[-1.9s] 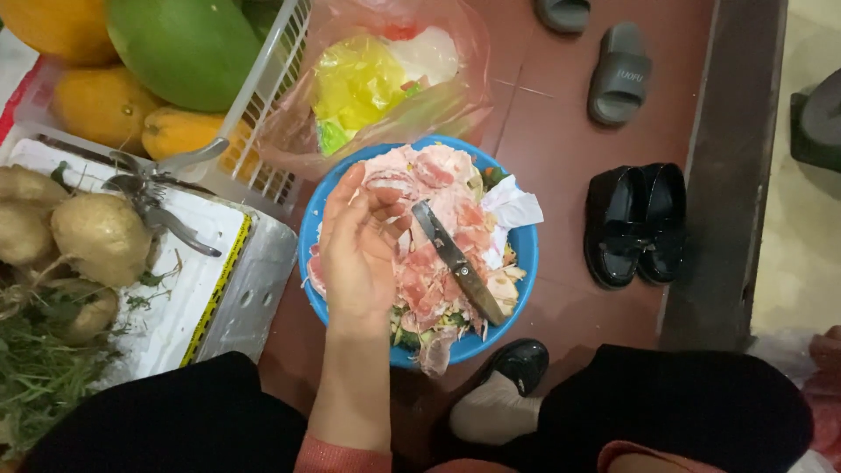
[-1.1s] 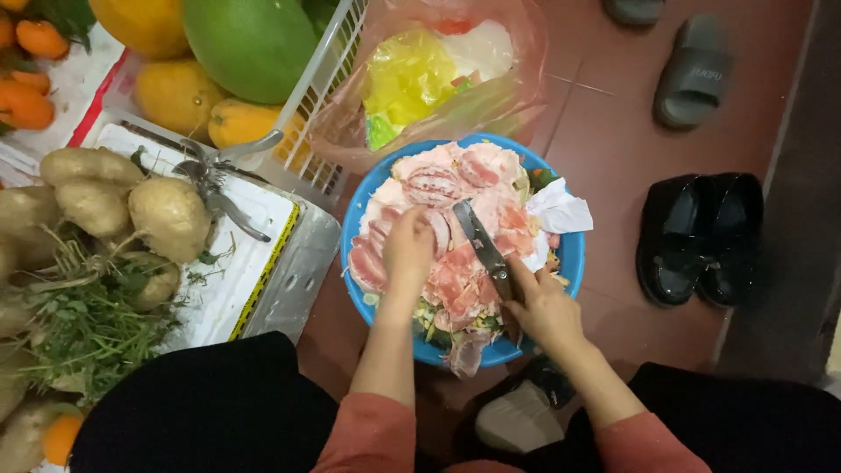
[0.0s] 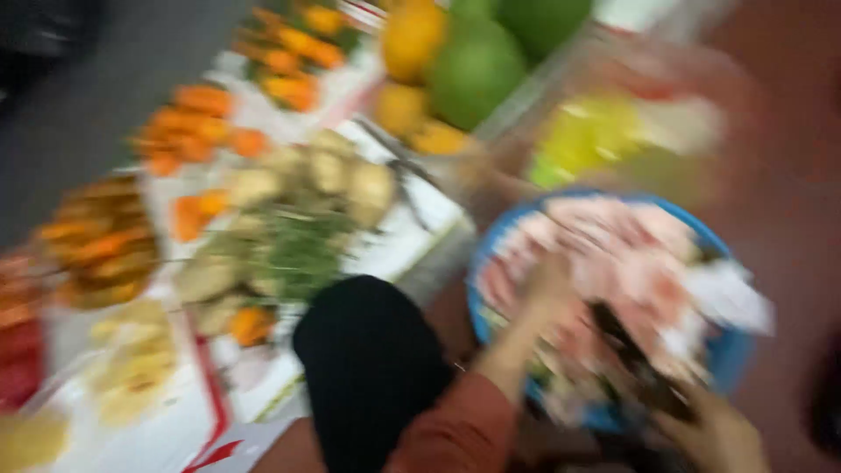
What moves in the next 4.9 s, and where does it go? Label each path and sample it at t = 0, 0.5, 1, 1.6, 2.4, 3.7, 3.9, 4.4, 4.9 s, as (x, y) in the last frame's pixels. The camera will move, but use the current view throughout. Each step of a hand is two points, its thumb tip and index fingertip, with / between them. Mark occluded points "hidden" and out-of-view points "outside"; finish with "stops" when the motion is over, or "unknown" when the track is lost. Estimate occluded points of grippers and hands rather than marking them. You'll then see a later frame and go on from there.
knife with wooden handle: (640, 367) (702, 411) (751, 392) (685, 380) (646, 393) (674, 393) (678, 388) (690, 370) (697, 364)
pink pomelo segment: hidden (593, 281) (595, 280) (618, 287) (609, 288) (648, 306) (660, 315) (681, 329) (679, 336)
left hand: (566, 273)/(565, 281) (594, 289)/(615, 275) (581, 293)/(586, 274) (606, 280)/(624, 264) (597, 263)/(614, 255) (638, 284)/(654, 279) (657, 296)/(670, 287) (683, 312)/(694, 306) (669, 307)/(687, 301)
right hand: (660, 425)/(672, 378) (733, 456)/(699, 421) (756, 405)/(714, 378) (688, 432)/(678, 392) (652, 440)/(678, 390) (676, 446)/(728, 384) (675, 434)/(736, 377) (681, 414)/(747, 358) (694, 416)/(758, 356)

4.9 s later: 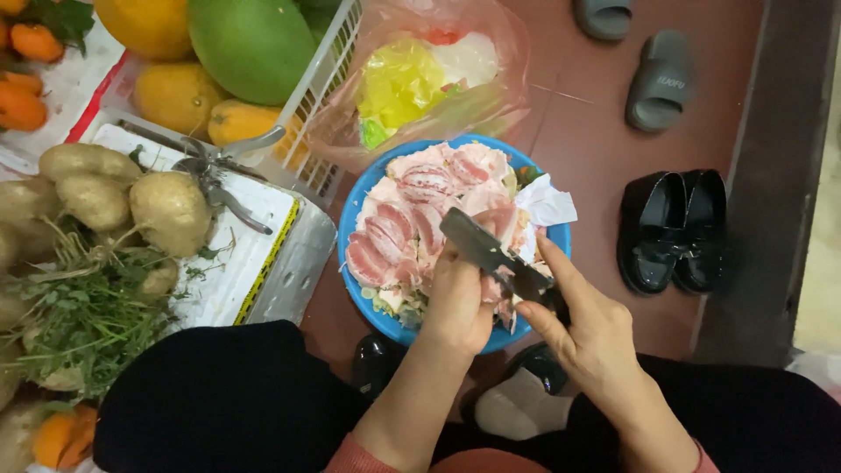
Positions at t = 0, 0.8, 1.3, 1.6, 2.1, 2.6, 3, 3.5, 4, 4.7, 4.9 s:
knife with wooden handle: (509, 269) (526, 276) (535, 259) (558, 274) (593, 260) (502, 260) (499, 267) stops
pink pomelo segment: (491, 250) (497, 267) (511, 289) (505, 293) (509, 287) (482, 269) (485, 262) (486, 264) (485, 264) (489, 262) (499, 266)
left hand: (476, 228)/(489, 215) (486, 227)/(503, 214) (513, 254)/(531, 235) (511, 258)/(524, 235) (517, 253)/(528, 247) (470, 231)/(485, 251) (470, 226)/(477, 237) (476, 233)/(483, 234) (473, 232)/(483, 231) (472, 221)/(483, 235) (481, 230)/(493, 255)
right hand: (521, 311)/(547, 242) (534, 325)/(562, 254) (563, 301)/(547, 261) (589, 286)/(543, 262) (629, 271)/(594, 235) (507, 258)/(519, 238) (505, 268)/(508, 254) (498, 272)/(499, 263) (494, 277)/(497, 269) (503, 267)/(504, 267) (510, 260)/(507, 262)

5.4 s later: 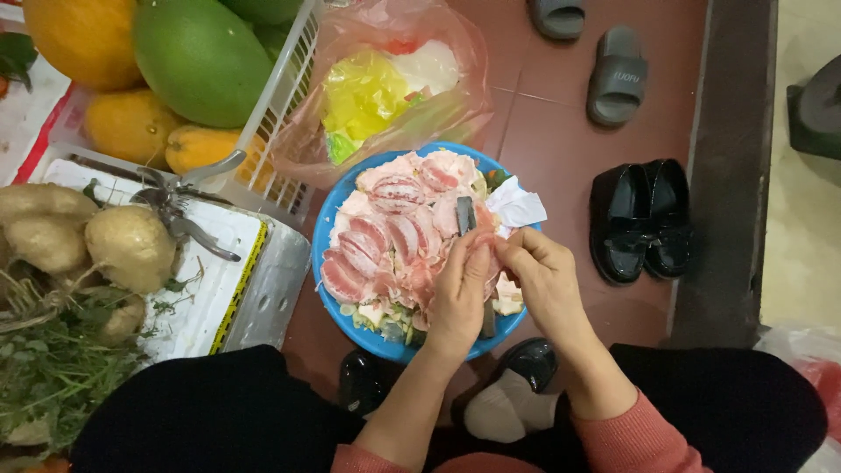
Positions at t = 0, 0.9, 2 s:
pink pomelo segment: (485, 261) (468, 245) (462, 254)
left hand: (484, 243)/(487, 222) (462, 233)/(449, 202) (457, 211)/(418, 218)
right hand: (498, 245)/(498, 269) (474, 272)/(479, 271) (480, 282)/(490, 284)

